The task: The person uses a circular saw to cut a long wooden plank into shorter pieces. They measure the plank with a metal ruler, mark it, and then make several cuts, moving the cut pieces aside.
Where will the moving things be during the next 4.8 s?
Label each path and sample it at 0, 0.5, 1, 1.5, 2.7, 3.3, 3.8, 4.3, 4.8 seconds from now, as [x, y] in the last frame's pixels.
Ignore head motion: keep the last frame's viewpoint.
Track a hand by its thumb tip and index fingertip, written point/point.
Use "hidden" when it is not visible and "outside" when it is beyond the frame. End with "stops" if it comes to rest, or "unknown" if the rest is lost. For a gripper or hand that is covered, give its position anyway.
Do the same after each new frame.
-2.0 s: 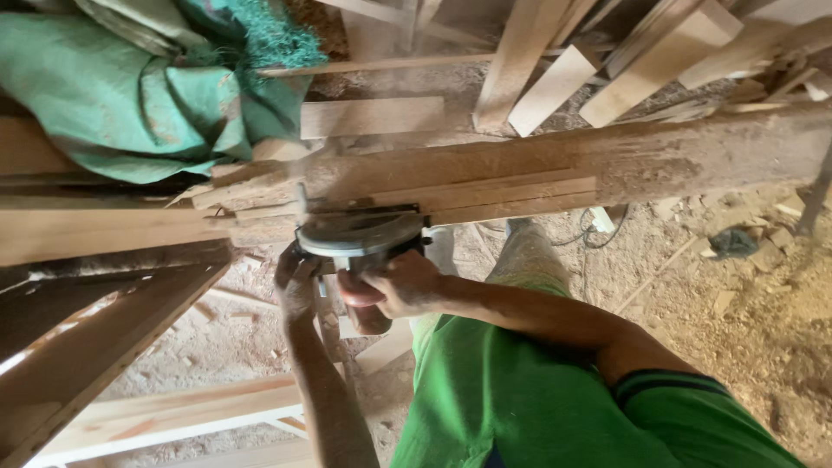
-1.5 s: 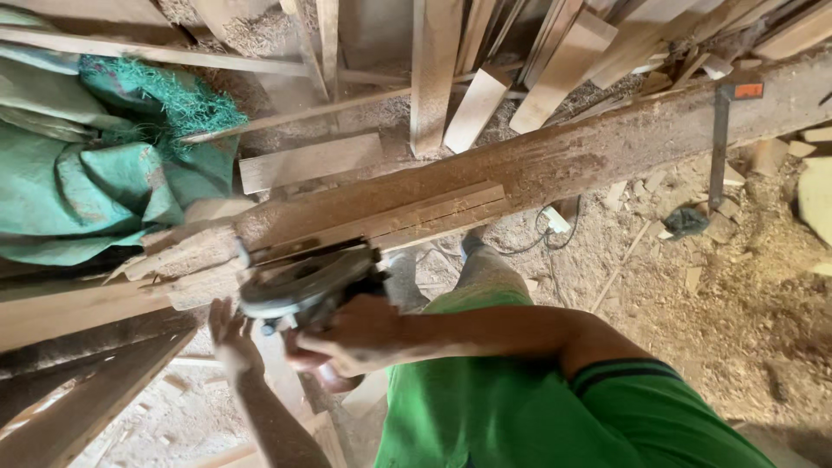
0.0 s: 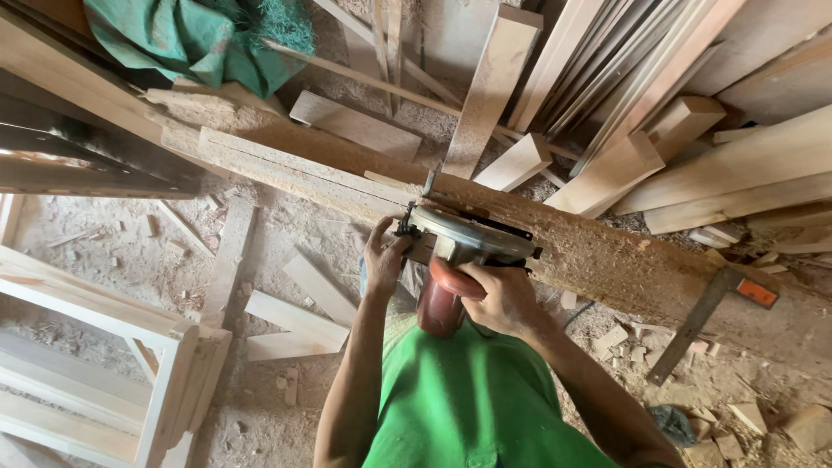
circular saw with red handle: [462, 257] [446, 254] [441, 253] [429, 252] [388, 235] [387, 233] [389, 229] [368, 228] [335, 228]
left hand: [407, 238]/[393, 216] [395, 238]/[390, 220] [388, 237]/[387, 221] [382, 238]/[381, 224] [348, 223]/[351, 208] [341, 215]/[345, 207] [340, 217]/[344, 204] [321, 211]/[325, 196] [290, 216]/[293, 200]
right hand: [459, 285]/[455, 271] [453, 279]/[454, 272] [449, 276]/[451, 269] [446, 276]/[448, 269] [408, 266]/[407, 251] [398, 248]/[395, 239] [393, 254]/[394, 248] [376, 254]/[369, 243] [335, 252]/[328, 238]

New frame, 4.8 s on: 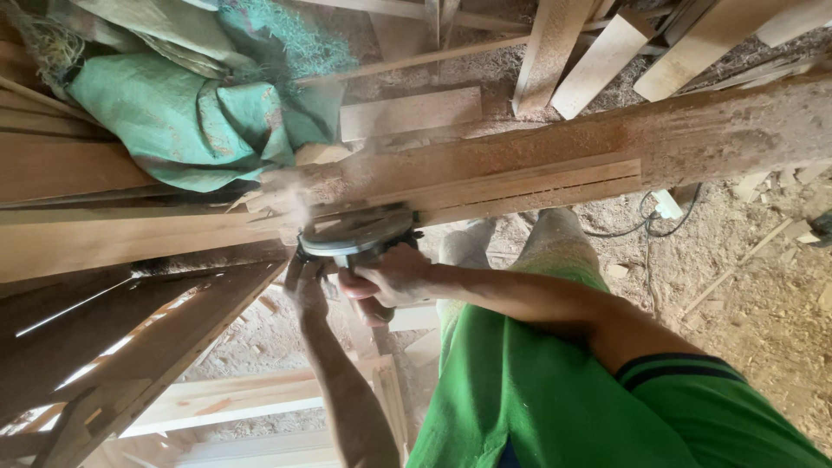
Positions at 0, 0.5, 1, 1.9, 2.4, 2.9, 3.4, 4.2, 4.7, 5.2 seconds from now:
circular saw with red handle: [359, 250] [369, 275] [698, 235] outside outside outside outside stops
metal try square with orange label: outside outside outside outside outside outside [727, 198] [576, 274] [515, 296] [482, 280]
pale sawn wooden board: [474, 186] [474, 186] [474, 186] [474, 186] [474, 186] [474, 186] [474, 186] [474, 186] [480, 226] [491, 202]
left hand: [313, 264]/[308, 246] [301, 305]/[268, 285] [676, 224]/[738, 152] outside [735, 151]/[744, 132] [629, 177]/[614, 161] [605, 210]/[553, 202] [649, 259]/[630, 241] [512, 301]/[519, 303] [479, 287]/[481, 290]
right hand: [371, 289]/[357, 279] [390, 302]/[368, 297] [689, 260]/[650, 249] outside outside outside outside [643, 238]/[651, 216] [492, 236]/[489, 232] [471, 221]/[466, 210]

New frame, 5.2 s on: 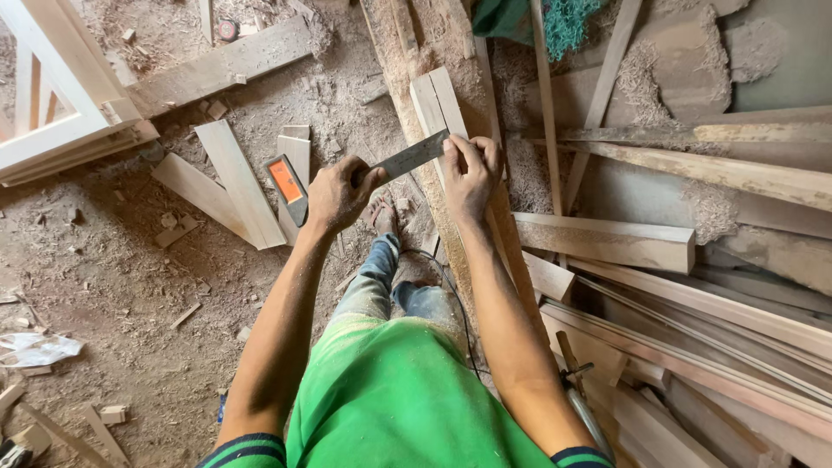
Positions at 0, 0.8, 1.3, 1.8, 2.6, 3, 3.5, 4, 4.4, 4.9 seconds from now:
metal try square with orange label: [370, 175] [379, 149] [375, 149] [297, 256] [291, 266] [295, 272] [295, 308] [254, 287] [253, 276] [209, 362]
pale sawn wooden board: [468, 162] [471, 165] [469, 167] [457, 189] [497, 140] [500, 127] [458, 71] [461, 68] [406, 222] [373, 232]
pale sawn wooden board: [446, 169] [446, 169] [446, 169] [446, 169] [446, 169] [446, 169] [446, 169] [418, 84] [379, 242] [358, 251]
left hand: [383, 171]/[367, 176] [384, 143]/[372, 157] [380, 140]/[368, 156] [293, 254]/[288, 274] [281, 275]/[279, 299] [288, 273]/[286, 297] [290, 310]/[298, 330] [253, 290]/[259, 315] [244, 282]/[252, 305] [200, 370]/[220, 383]
right hand: [448, 145]/[454, 138] [450, 131]/[457, 124] [447, 131]/[455, 124] [454, 218]/[475, 200] [507, 161]/[518, 166] [501, 140]/[518, 146] [437, 155]/[490, 121] [449, 191]/[474, 166] [417, 287]/[430, 269] [360, 272]/[369, 250]

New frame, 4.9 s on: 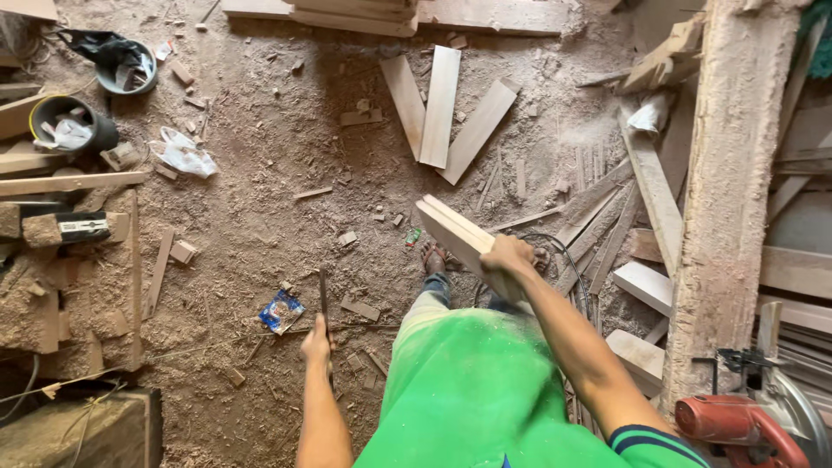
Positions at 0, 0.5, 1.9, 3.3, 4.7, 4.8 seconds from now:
metal try square with orange label: [324, 306] [394, 293] outside outside stops
pale sawn wooden board: [478, 238] [366, 159] stops
pale sawn wooden board: [468, 250] [353, 167] stops
thick wooden plank: hidden hidden outside [774, 430] outside outside
left hand: [321, 309]/[331, 327] [394, 290]/[398, 315] outside [527, 333]/[508, 313] [755, 404]/[753, 438] [754, 373]/[754, 404]
right hand: [486, 266]/[495, 249] [485, 251]/[493, 239] outside [698, 397]/[737, 397] outside outside

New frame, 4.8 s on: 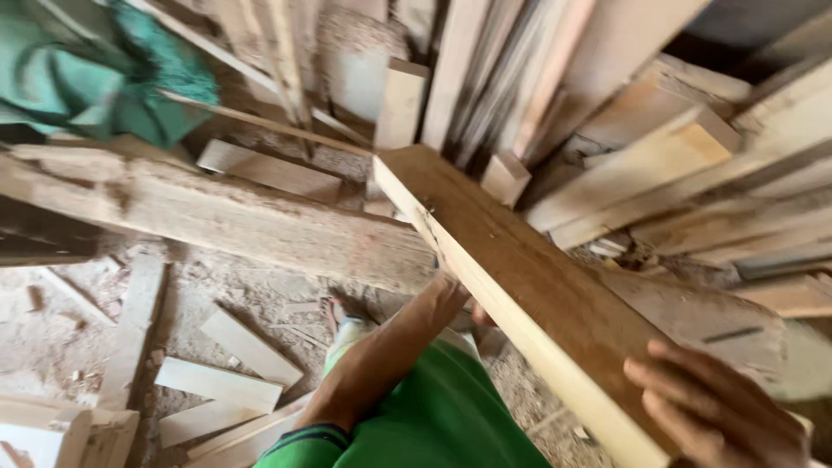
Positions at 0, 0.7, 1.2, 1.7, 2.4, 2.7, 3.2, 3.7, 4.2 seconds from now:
circular saw with red handle: [464, 255] [464, 255] [510, 245] [506, 264] [489, 263] [498, 255] [496, 248] [407, 297] [403, 288]
thick wooden plank: [533, 299] [261, 260] [248, 229] [229, 215] [247, 227] stops
left hand: [436, 219]/[478, 215] [265, 241]/[238, 253] [246, 209]/[202, 226] [339, 262]/[297, 258] [354, 356]/[338, 351] [363, 366]/[349, 353] [357, 321]/[350, 318] [349, 280]/[321, 263] [338, 276]/[316, 253]
right hand: [627, 425]/[636, 384] [395, 262]/[381, 278] [477, 263]/[483, 253] [528, 278]/[526, 266] [515, 282]/[511, 265] [518, 268]/[504, 241] [487, 259]/[476, 241] [393, 312]/[380, 292] [391, 314]/[393, 307]

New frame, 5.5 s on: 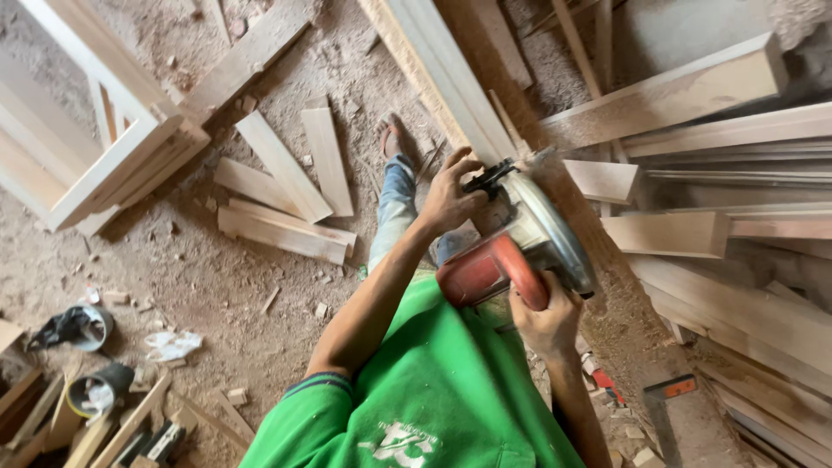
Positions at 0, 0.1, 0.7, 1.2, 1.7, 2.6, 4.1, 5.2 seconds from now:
circular saw with red handle: [520, 247] [512, 247] [493, 233] [482, 210] [451, 181] [403, 135] [374, 49] outside
left hand: [481, 197]/[481, 165] [475, 196]/[475, 166] [448, 189]/[439, 139] [439, 168]/[426, 123] [407, 142]/[396, 94] [358, 96]/[337, 41] [324, 8]/outside outside
right hand: [518, 284]/[527, 286] [513, 284]/[521, 287] [486, 272]/[495, 269] [473, 247]/[479, 243] [444, 216]/[450, 214] [390, 160]/[395, 152] [355, 67]/[357, 53] [290, 7]/outside

